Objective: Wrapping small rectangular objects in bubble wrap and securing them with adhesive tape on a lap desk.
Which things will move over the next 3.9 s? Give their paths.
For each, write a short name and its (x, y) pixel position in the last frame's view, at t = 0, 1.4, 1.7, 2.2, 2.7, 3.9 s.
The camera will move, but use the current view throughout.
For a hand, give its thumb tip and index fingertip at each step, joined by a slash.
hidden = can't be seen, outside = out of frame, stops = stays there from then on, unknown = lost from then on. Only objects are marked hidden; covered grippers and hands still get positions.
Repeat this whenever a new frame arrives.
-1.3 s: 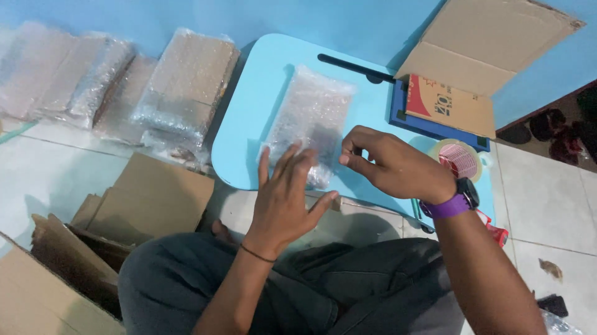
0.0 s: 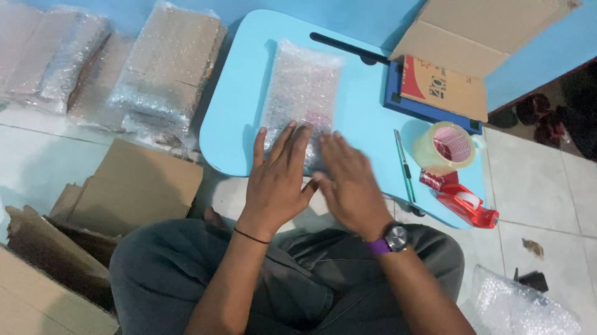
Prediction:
bubble-wrapped white and pink box: (301, 102) (334, 130) (341, 157) (336, 158) (326, 166) (306, 128)
left hand: (315, 179)/(309, 129) (303, 191)/(294, 149) (245, 164)/(223, 127) (239, 162)/(252, 159) (251, 161)/(251, 141) (255, 146)/(250, 101)
right hand: (314, 173)/(319, 138) (344, 178)/(331, 150) (425, 178)/(423, 141) (432, 156)/(425, 135) (409, 150)/(401, 140) (341, 122)/(345, 99)

